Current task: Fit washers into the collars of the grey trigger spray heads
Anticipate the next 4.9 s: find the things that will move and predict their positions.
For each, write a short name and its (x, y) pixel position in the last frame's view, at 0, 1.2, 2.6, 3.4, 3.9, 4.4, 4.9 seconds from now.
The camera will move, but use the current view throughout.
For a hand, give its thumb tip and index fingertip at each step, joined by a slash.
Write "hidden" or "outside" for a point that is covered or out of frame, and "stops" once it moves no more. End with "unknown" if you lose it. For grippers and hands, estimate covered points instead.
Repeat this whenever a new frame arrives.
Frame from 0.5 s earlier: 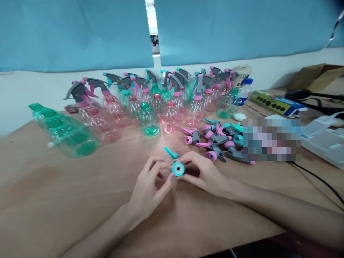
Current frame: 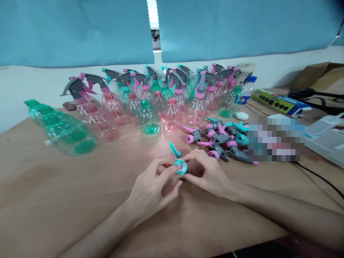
small white washer: (181, 168) (181, 168) (179, 172) (178, 173) (170, 166) (162, 159) (166, 159)
left hand: (176, 182)/(181, 170) (179, 182)/(182, 167) (180, 181)/(183, 174) (176, 171)/(179, 172) (172, 169)/(179, 171) (159, 159)/(159, 163) (167, 158)/(166, 161)
right hand: (182, 174)/(181, 164) (180, 175)/(174, 162) (179, 177)/(175, 169) (177, 183)/(172, 168) (178, 178)/(173, 164) (180, 172)/(178, 160) (180, 171)/(178, 159)

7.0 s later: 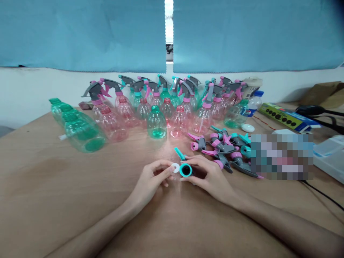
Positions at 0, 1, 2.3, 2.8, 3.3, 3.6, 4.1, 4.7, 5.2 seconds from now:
grey spray head with teal collar: (187, 166) (185, 172) (185, 174) (186, 172) (185, 173) (184, 173) (176, 175) (123, 160) (122, 157)
small white washer: (175, 168) (184, 177) (184, 179) (185, 177) (184, 178) (183, 179) (175, 179) hidden hidden
left hand: (176, 168)/(177, 169) (179, 178)/(178, 179) (181, 185)/(185, 176) (180, 184)/(186, 176) (181, 187)/(187, 177) (181, 184)/(183, 179) (180, 187)/(178, 170) (120, 168)/(119, 159) (173, 158)/(174, 158)
right hand: (184, 178)/(182, 167) (181, 189)/(179, 174) (184, 186)/(179, 173) (184, 185)/(180, 174) (183, 186)/(179, 174) (183, 186)/(179, 176) (181, 193)/(177, 170) (171, 189)/(167, 179) (206, 179)/(202, 177)

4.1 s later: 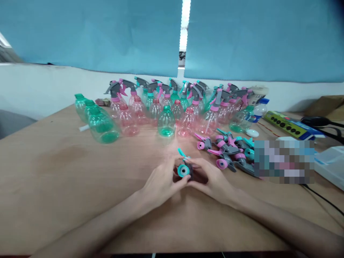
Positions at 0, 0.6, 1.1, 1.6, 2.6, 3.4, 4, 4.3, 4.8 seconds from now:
grey spray head with teal collar: (184, 167) (135, 152) (135, 148) stops
grey spray head with pink collar: (228, 148) (228, 148) (228, 148) (230, 146) (186, 172) (196, 163) (191, 171) stops
small white washer: hidden hidden hidden hidden hidden (194, 164) (191, 172) (190, 173) (187, 172)
left hand: (187, 178)/(186, 163) (133, 158)/(132, 151) (183, 152)/(183, 152) (230, 152)/(232, 143) (186, 187)/(187, 175) (184, 176)/(185, 171) (183, 179)/(192, 170) (184, 179)/(192, 173) (185, 175)/(190, 178)
right hand: (188, 183)/(186, 162) (180, 179)/(177, 170) (212, 172)/(208, 171) (260, 176)/(253, 175) (186, 180)/(188, 172) (196, 171)/(193, 161) (190, 179)/(188, 168) (190, 180)/(187, 168) (188, 179)/(185, 169)

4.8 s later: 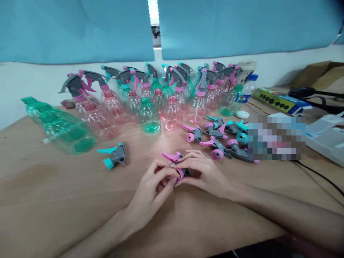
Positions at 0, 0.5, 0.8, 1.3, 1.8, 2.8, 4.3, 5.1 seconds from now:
grey spray head with pink collar: (181, 169) (181, 171) (186, 154) (183, 160) (183, 160) (177, 173) stops
small white washer: (176, 175) (171, 175) (169, 175) (164, 164) (162, 167) (176, 177) (175, 177) (178, 179)
left hand: (174, 179)/(180, 181) (175, 175)/(176, 178) (163, 170)/(164, 175) (162, 164)/(162, 168) (165, 165)/(169, 162) (170, 176)/(167, 177) (173, 187)/(178, 177) (171, 180)/(176, 180)
right hand: (178, 182)/(173, 171) (177, 188)/(172, 173) (183, 165)/(180, 154) (182, 170)/(179, 160) (182, 171)/(180, 160) (176, 187)/(172, 172) (178, 186)/(174, 175) (177, 190)/(173, 175)

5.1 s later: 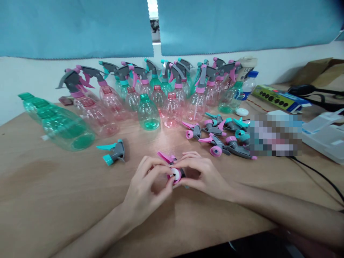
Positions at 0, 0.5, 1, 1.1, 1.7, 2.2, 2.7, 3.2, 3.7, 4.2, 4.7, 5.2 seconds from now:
grey spray head with pink collar: (176, 171) (176, 171) (176, 170) (176, 171) (178, 168) (177, 172) (177, 169) (178, 170) (181, 158) (139, 152) (125, 176) (125, 170)
small white washer: (176, 174) (175, 175) (175, 176) (176, 174) (175, 172) (176, 176) (176, 173) (175, 175) (177, 163) hidden hidden hidden
left hand: (169, 176)/(174, 175) (170, 177)/(175, 173) (170, 176)/(173, 175) (170, 175)/(172, 175) (169, 173)/(174, 172) (173, 183)/(180, 184) (171, 181)/(179, 174) (173, 185)/(180, 176) (160, 169)/(169, 164) (181, 204)/(180, 204) (174, 191)/(173, 195) (173, 177)/(174, 179)
right hand: (175, 185)/(171, 171) (175, 184)/(171, 171) (175, 186)/(170, 171) (175, 184)/(172, 171) (175, 181)/(172, 168) (176, 187)/(172, 171) (177, 182)/(172, 169) (176, 182)/(172, 170) (178, 172)/(177, 161) (123, 167)/(128, 159) (103, 180)/(118, 165) (218, 152)/(216, 145)

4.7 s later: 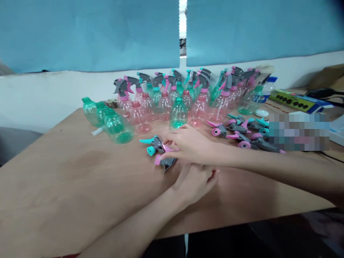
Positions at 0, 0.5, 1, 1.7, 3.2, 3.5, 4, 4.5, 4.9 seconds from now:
grey spray head with pink collar: (245, 141) (246, 140) (233, 139) (224, 150) (221, 154) (222, 154) (222, 147) stops
small white washer: hidden (248, 142) (243, 138) (233, 146) hidden hidden (220, 143) (219, 142) (217, 139)
left hand: (214, 173)/(212, 177) (212, 161)/(213, 164) (225, 154)/(226, 155) (228, 155)/(229, 148) unknown
right hand: (160, 158)/(166, 149) (251, 142)/(245, 137) (237, 146)/(232, 137) (229, 155)/(225, 147) (227, 161)/(223, 156) (228, 160)/(221, 152) (229, 151)/(225, 144) stops

